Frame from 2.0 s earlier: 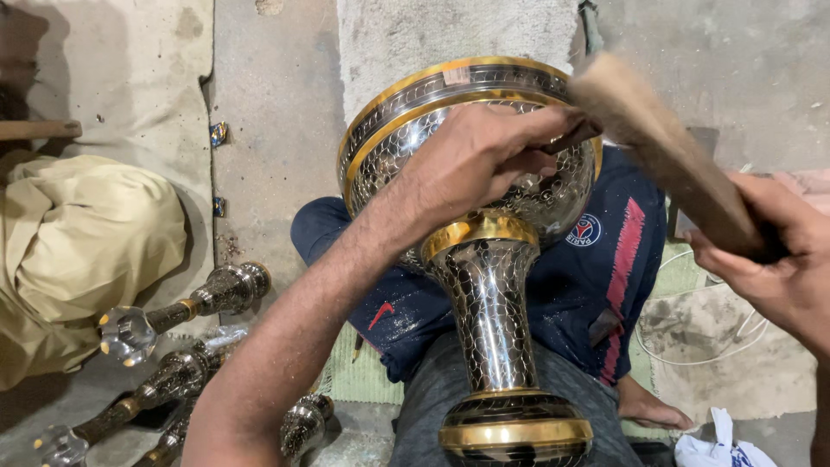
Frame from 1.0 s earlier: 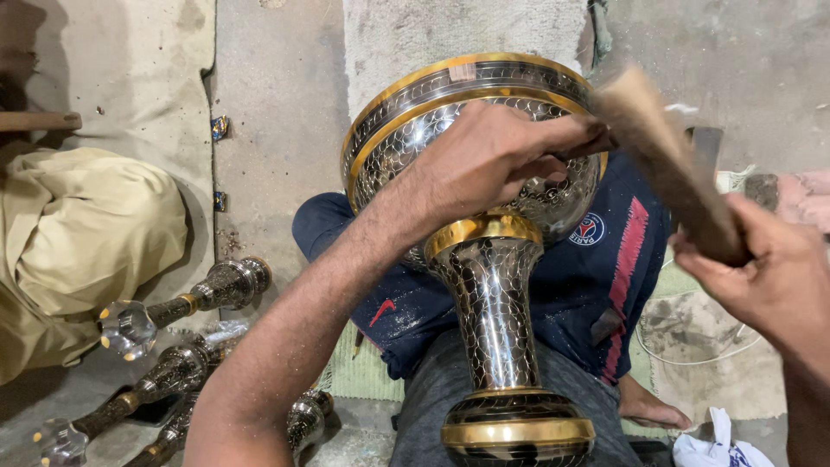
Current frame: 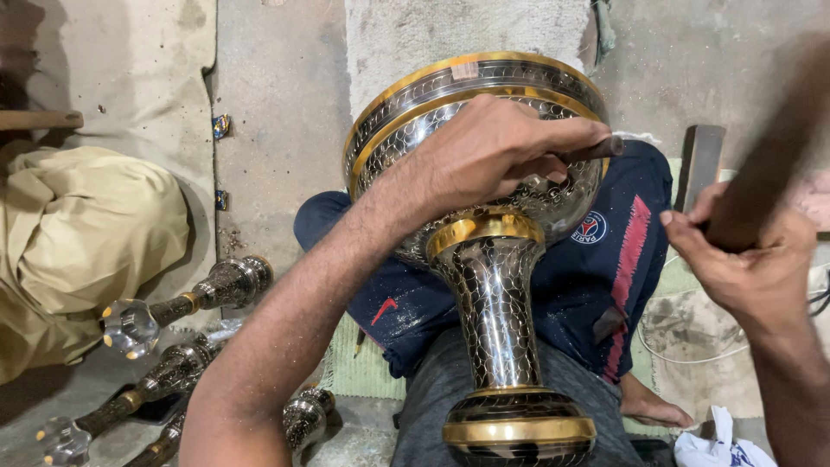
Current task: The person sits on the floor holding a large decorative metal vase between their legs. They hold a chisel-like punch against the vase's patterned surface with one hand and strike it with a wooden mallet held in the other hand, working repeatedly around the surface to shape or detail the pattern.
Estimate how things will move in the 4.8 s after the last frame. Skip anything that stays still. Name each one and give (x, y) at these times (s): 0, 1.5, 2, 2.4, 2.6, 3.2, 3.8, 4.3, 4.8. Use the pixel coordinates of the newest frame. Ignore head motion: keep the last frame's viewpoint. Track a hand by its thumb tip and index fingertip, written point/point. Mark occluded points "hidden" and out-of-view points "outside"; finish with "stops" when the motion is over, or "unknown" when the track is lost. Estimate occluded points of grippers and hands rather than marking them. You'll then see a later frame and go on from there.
wooden mallet stick: (770, 156) (661, 166) (759, 223) (762, 228) (748, 227) (686, 194) (613, 182) (647, 232) (623, 218)
metal chisel punch: (589, 152) (580, 176) (582, 176) (583, 179) (582, 182) (582, 184) (579, 200) (586, 205) (590, 210)
left hand: (568, 170)/(609, 133) (558, 182)/(595, 162) (560, 188)/(599, 161) (568, 192)/(607, 162) (561, 191)/(602, 168) (566, 192)/(601, 174) (565, 194)/(598, 184) (570, 211)/(592, 193) (588, 204)/(606, 204)
right hand: (664, 227)/(687, 220) (637, 252)/(659, 229) (647, 259)/(665, 255) (648, 243)/(667, 249) (641, 245)/(655, 249) (643, 224)/(652, 210) (600, 258)/(617, 243) (596, 275)/(615, 279) (582, 290)/(596, 290)

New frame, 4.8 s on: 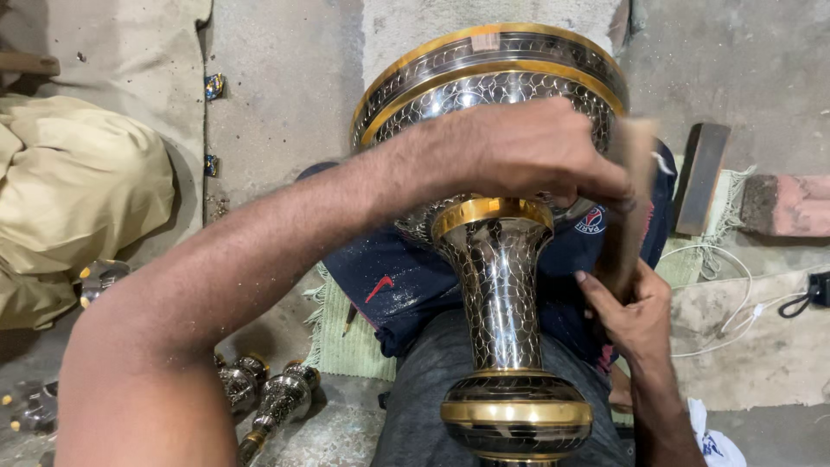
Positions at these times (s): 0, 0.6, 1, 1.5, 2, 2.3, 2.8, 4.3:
wooden mallet stick: (626, 210) (724, 293) (728, 293) (650, 229) (723, 288) (656, 224) (667, 214) (699, 266)
left hand: (602, 189)/(618, 191) (586, 207)/(606, 186) (595, 209)/(597, 190) (579, 206)/(591, 189) (574, 205)/(591, 194) (580, 208)/(599, 191) (575, 200)/(608, 192) (587, 211)/(617, 203)
right hand: (579, 280)/(593, 281) (594, 279)/(611, 286) (592, 278)/(606, 287) (589, 274)/(603, 283) (589, 270)/(603, 285) (598, 269)/(609, 276) (590, 273)/(604, 267) (595, 276)/(608, 287)

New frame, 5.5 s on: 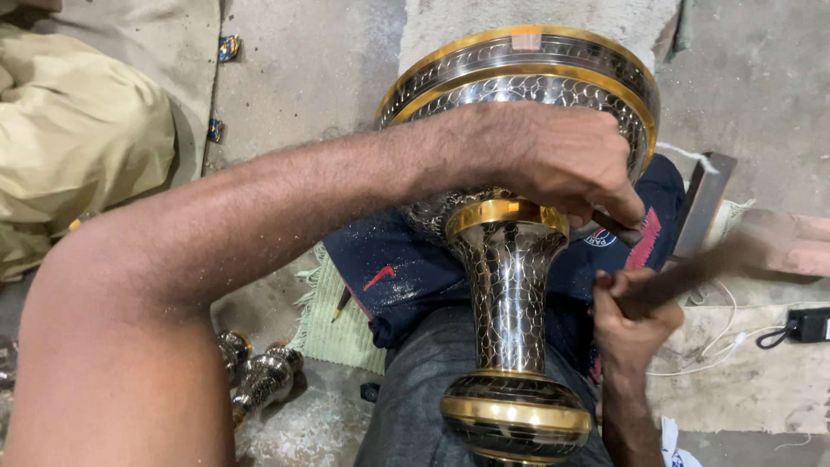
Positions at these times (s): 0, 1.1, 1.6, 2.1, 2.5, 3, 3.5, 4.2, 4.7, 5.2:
wooden mallet stick: (687, 275) (722, 207) (654, 170) (678, 147) (679, 163) (778, 169) (658, 181) (796, 177) (669, 168) (714, 155)
metal chisel punch: (611, 224) (604, 125) (588, 135) (576, 133) (593, 155) (582, 151) (571, 163) (591, 161) (580, 164) (578, 107)
left hand: (599, 221)/(604, 212) (594, 156)/(631, 104) (577, 156)/(608, 108) (572, 158)/(579, 131) (572, 174)/(602, 141) (561, 172)/(584, 137) (565, 172)/(597, 135) (564, 183)/(593, 143) (563, 162)/(604, 135) (560, 116)/(602, 83)
right hand: (604, 284)/(616, 292) (612, 268)/(638, 253) (662, 271)/(683, 213) (718, 231)/(758, 171) (703, 248)/(730, 186) (709, 246)/(737, 242) (702, 249)/(722, 242) (702, 226)/(719, 225) (709, 214)/(721, 210) (696, 235)/(711, 230)

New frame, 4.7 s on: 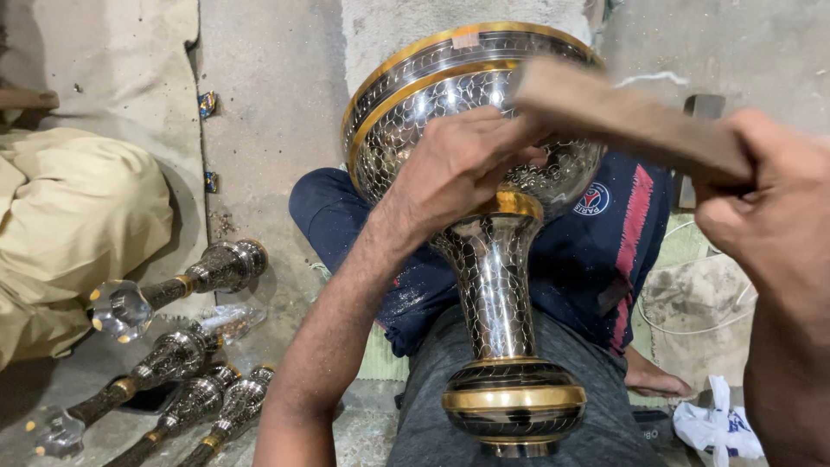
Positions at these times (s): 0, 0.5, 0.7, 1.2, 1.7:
wooden mallet stick: (638, 123) (682, 100) (643, 144) (661, 164) (752, 235)
metal chisel punch: (542, 140) (522, 87) (539, 72) (590, 167) (589, 168)
left hand: (526, 142)/(557, 107) (510, 99)/(535, 59) (533, 110)/(565, 52) (573, 170)/(601, 160) (562, 178)/(582, 157)
right hand: (689, 160)/(699, 153) (682, 184)/(697, 175) (631, 240)/(644, 217) (620, 251)/(637, 235) (634, 245)/(659, 245)

